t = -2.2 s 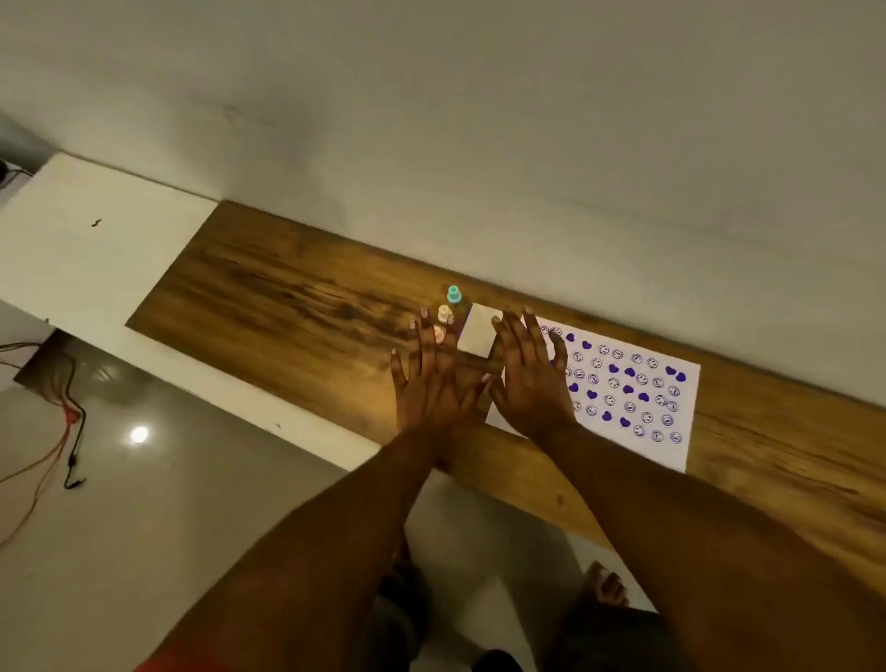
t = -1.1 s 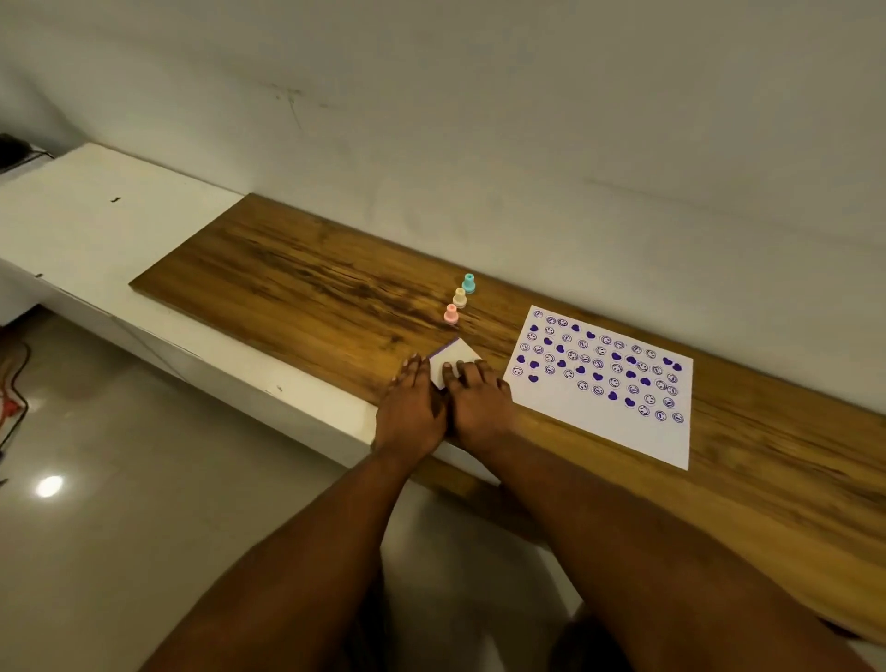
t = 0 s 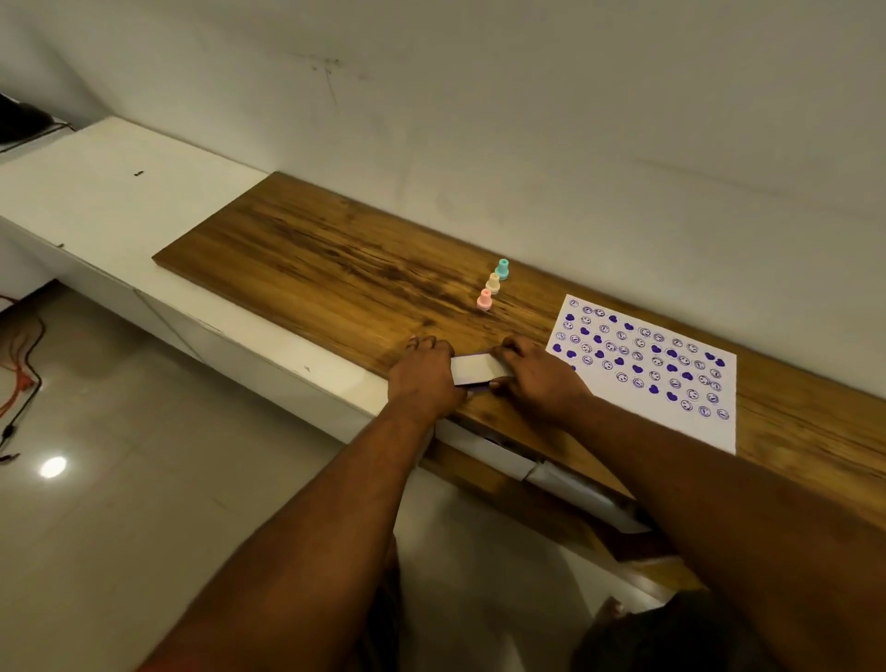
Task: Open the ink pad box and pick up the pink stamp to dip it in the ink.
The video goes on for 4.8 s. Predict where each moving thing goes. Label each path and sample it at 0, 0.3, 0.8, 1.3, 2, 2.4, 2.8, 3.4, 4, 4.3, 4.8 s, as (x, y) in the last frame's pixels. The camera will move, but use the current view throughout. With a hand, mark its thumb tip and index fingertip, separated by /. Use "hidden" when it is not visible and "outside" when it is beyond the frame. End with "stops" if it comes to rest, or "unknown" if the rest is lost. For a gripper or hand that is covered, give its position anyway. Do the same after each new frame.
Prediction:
pink stamp: (485, 299) (485, 299) (485, 299) (485, 299) (485, 293) (446, 298) (464, 333) (471, 328) (491, 338) (490, 344) (488, 356)
left hand: (475, 394)/(449, 354) (473, 395)/(442, 350) (475, 391)/(434, 332) (474, 391)/(435, 335) (463, 383)/(423, 316) (448, 348)/(415, 309) (458, 344)/(449, 328) (464, 345)/(458, 328) (432, 354)/(425, 339) (431, 354)/(421, 333) (483, 390)/(466, 345)
right hand: (492, 378)/(492, 346) (494, 351)/(490, 349) (483, 319)/(494, 317) (479, 324)/(492, 322) (474, 290)/(491, 289) (443, 291)/(454, 295) (462, 327)/(463, 329) (466, 327)/(471, 324) (486, 340)/(486, 330) (486, 346)/(487, 335) (484, 355)/(485, 346)

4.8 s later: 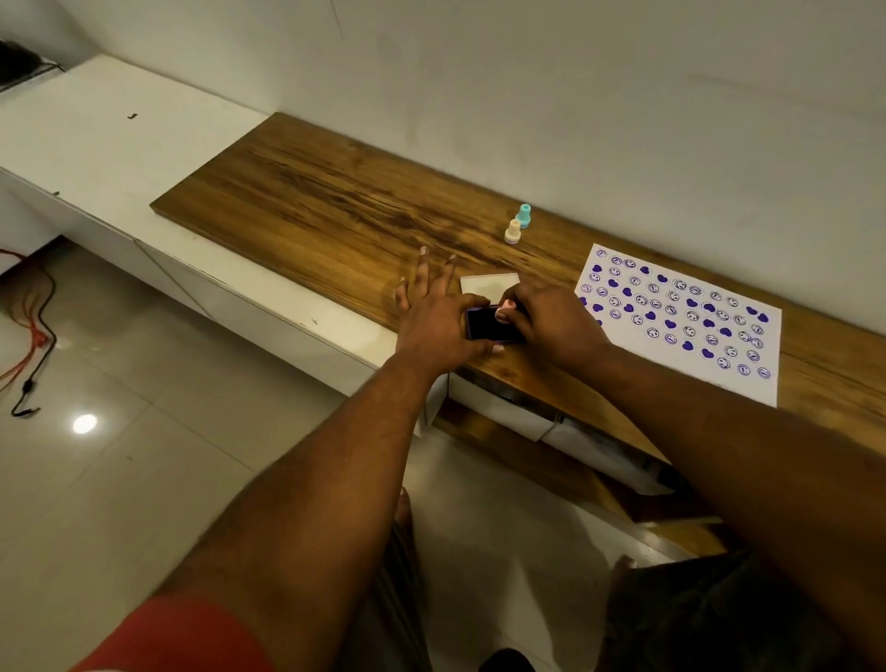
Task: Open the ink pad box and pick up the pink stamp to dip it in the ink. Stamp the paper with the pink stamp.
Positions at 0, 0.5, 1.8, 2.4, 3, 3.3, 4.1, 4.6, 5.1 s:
ink pad box with white lid: (491, 310) (490, 310) (528, 307) stops
pink stamp: (507, 309) (505, 317) (643, 308) (627, 317) (614, 319) (616, 318) (685, 289) (670, 277) (623, 254)
left hand: (501, 345)/(483, 297) (497, 341)/(480, 301) (582, 349)/(563, 299) (627, 349)/(599, 302) (615, 348)/(594, 302) (617, 351)/(593, 302) (623, 350)/(593, 301) (631, 330)/(595, 287) (464, 288)/(450, 268)
right hand: (503, 307)/(504, 298) (507, 328)/(508, 310) (638, 306)/(640, 306) (624, 316)/(625, 308) (616, 328)/(616, 315) (616, 320)/(615, 313) (685, 281)/(678, 287) (669, 269)/(662, 275) (621, 245)/(621, 251)

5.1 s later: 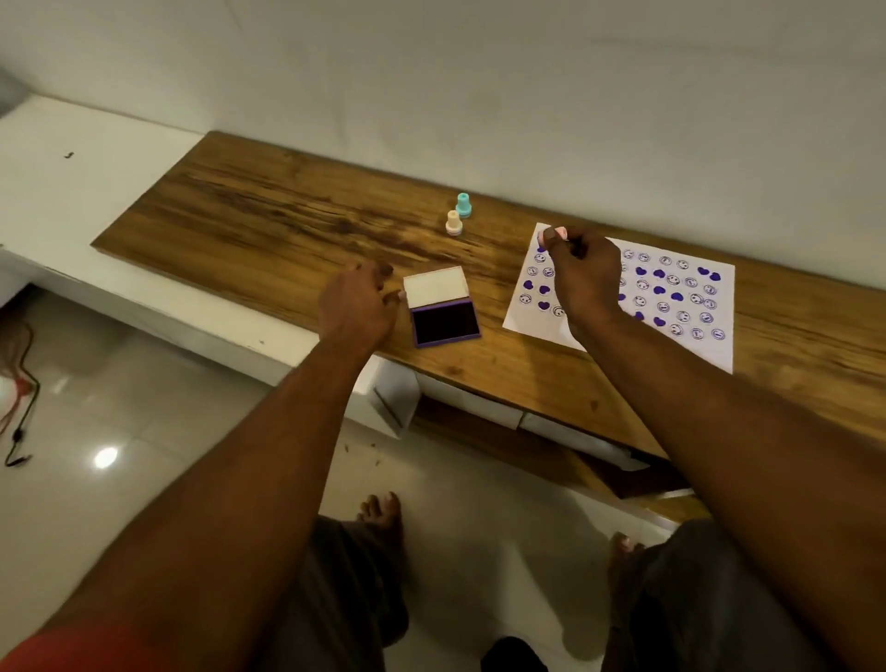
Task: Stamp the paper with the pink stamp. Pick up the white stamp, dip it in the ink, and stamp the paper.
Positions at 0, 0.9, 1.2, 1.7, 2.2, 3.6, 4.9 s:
pink stamp: (552, 236) (455, 255) (456, 269) (464, 272) (471, 263) (376, 283) hidden
white stamp: (453, 223) (453, 223) (453, 223) (453, 223) (453, 223) (453, 223) (471, 269)
pink stamp cap: (398, 298) (421, 276) (439, 275) (450, 272) hidden hidden hidden
left hand: (402, 291)/(386, 271) (434, 279)/(421, 267) (454, 284)/(442, 264) (459, 287)/(451, 261) (459, 273)/(452, 250) (386, 283)/(365, 274) (457, 286)/(446, 271)
right hand: (549, 227)/(552, 232) (452, 259)/(459, 247) (456, 272)/(459, 257) (461, 273)/(465, 259) (463, 263)/(470, 254) (466, 257)/(470, 228) (471, 269)/(476, 260)

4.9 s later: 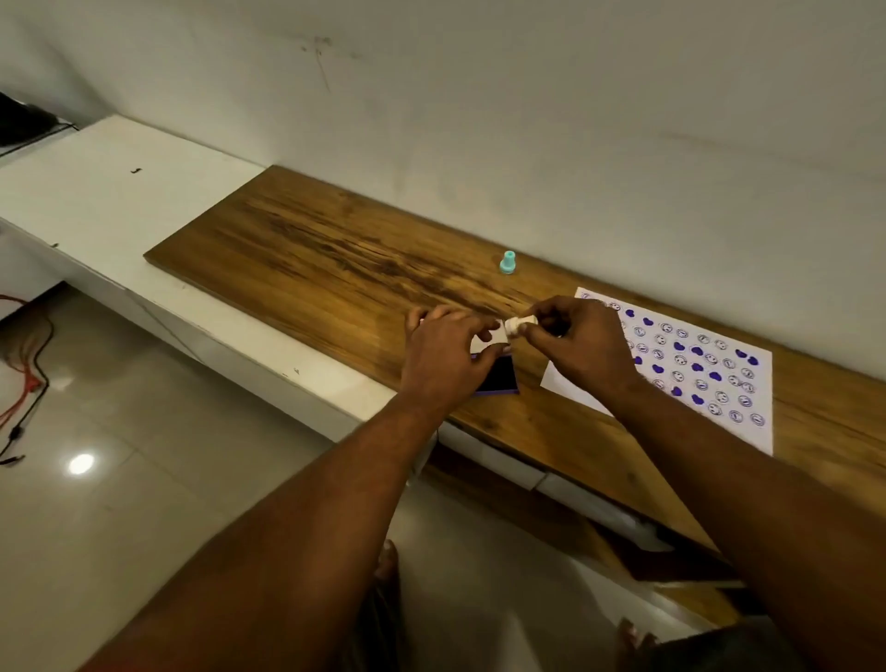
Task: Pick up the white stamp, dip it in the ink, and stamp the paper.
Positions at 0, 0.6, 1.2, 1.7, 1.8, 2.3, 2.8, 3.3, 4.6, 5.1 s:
ink pad box with white lid: (496, 363) (496, 363) (496, 363) (496, 363) (496, 363) (496, 363) (475, 358) (473, 359) (491, 353) (491, 353)
white stamp: (521, 326) (524, 328) (506, 331) (485, 336) (486, 338) (494, 351) (485, 357) (482, 367) (628, 364) (618, 373)
left hand: (505, 340)/(493, 324) (520, 340)/(505, 321) (496, 342)/(480, 328) (433, 374)/(418, 356) (435, 368)/(418, 351) (474, 371)/(449, 334) (486, 379)/(463, 345) (482, 379)/(463, 346) (632, 407)/(594, 357) (620, 401)/(591, 355)
right hand: (521, 326)/(526, 317) (520, 319)/(526, 323) (507, 335)/(502, 320) (482, 336)/(481, 320) (482, 338)/(482, 321) (493, 351)/(493, 339) (483, 345)/(484, 339) (484, 378)/(481, 351) (626, 364)/(627, 356) (619, 372)/(617, 373)

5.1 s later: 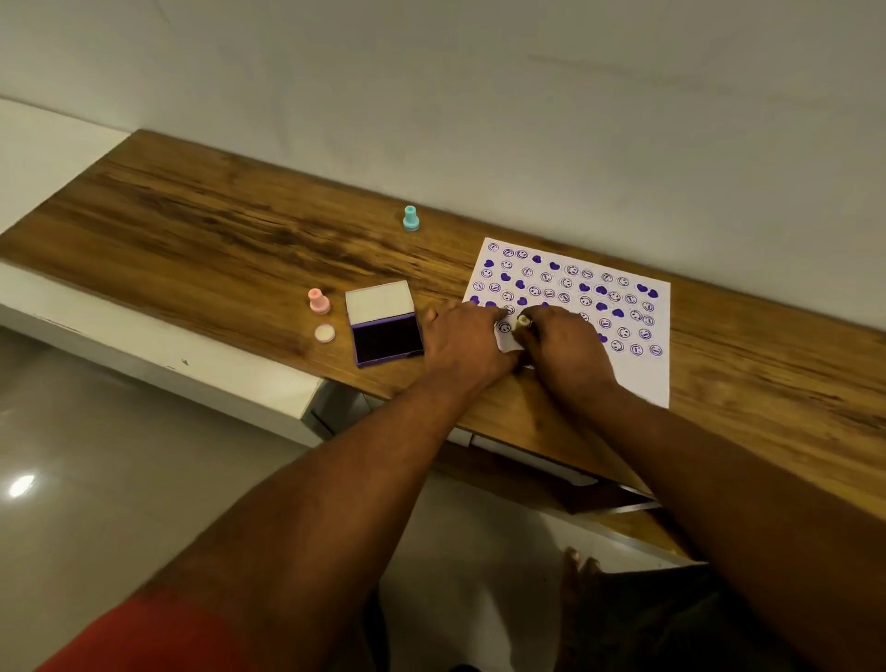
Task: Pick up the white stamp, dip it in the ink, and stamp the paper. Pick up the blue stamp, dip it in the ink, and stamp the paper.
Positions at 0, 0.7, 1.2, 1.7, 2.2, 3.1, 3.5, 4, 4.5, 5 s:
white stamp: (523, 321) (524, 323) (587, 266) (554, 252) (392, 269) (314, 328) (310, 324) (305, 319) stops
blue stamp: (410, 219) (410, 219) (410, 219) (410, 219) (410, 219) (410, 219) (410, 219) (410, 219) (408, 216) (426, 248)
left hand: (526, 350)/(498, 306) (532, 355)/(500, 307) (536, 357)/(498, 307) (515, 315)/(476, 286) (340, 325)/(313, 331) (322, 337)/(313, 321) (315, 342)/(306, 347) (314, 323)/(304, 316) (296, 309)/(276, 293) (327, 298)/(317, 283)
right hand: (523, 321)/(524, 322) (518, 324)/(522, 317) (582, 260)/(580, 272) (552, 246)/(550, 256) (387, 270)/(396, 258) (319, 321)/(313, 308) (325, 336)/(318, 299) (327, 284)/(339, 277) (395, 229)/(399, 192) (411, 248)/(424, 241)

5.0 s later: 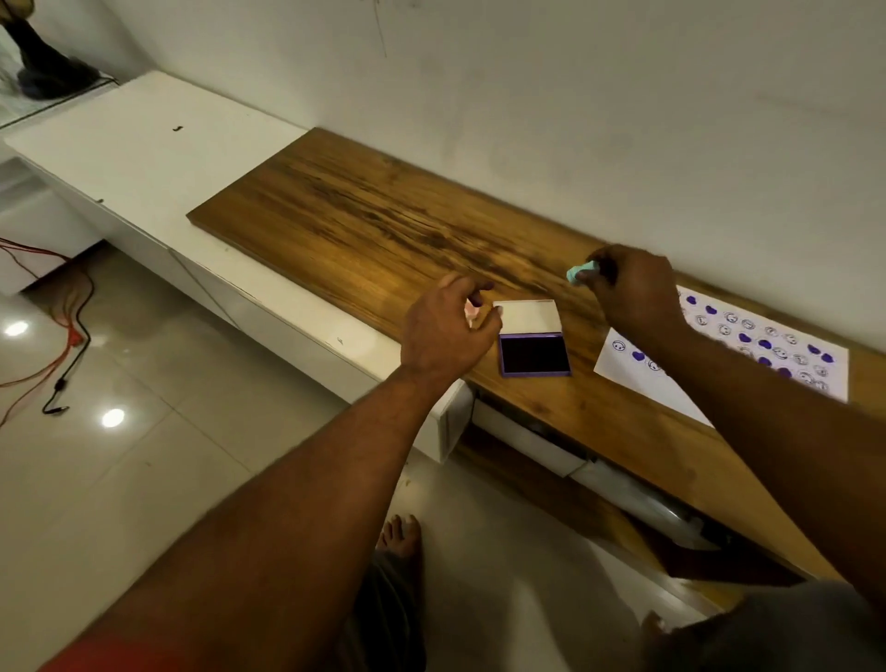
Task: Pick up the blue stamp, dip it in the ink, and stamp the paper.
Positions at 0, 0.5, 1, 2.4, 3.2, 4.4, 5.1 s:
blue stamp: (581, 272) (546, 318) (522, 323) (529, 330) (538, 346) (726, 331) (694, 368)
left hand: (498, 306)/(487, 290) (546, 330)/(536, 310) (522, 332)/(511, 314) (490, 356)/(474, 332) (539, 367)/(516, 314) (646, 373)/(614, 320) (706, 402)/(671, 340)
right hand: (579, 270)/(589, 265) (550, 318)/(553, 305) (530, 319)/(535, 318) (531, 335)/(533, 319) (540, 347)/(540, 334) (731, 338)/(732, 331) (706, 370)/(707, 357)

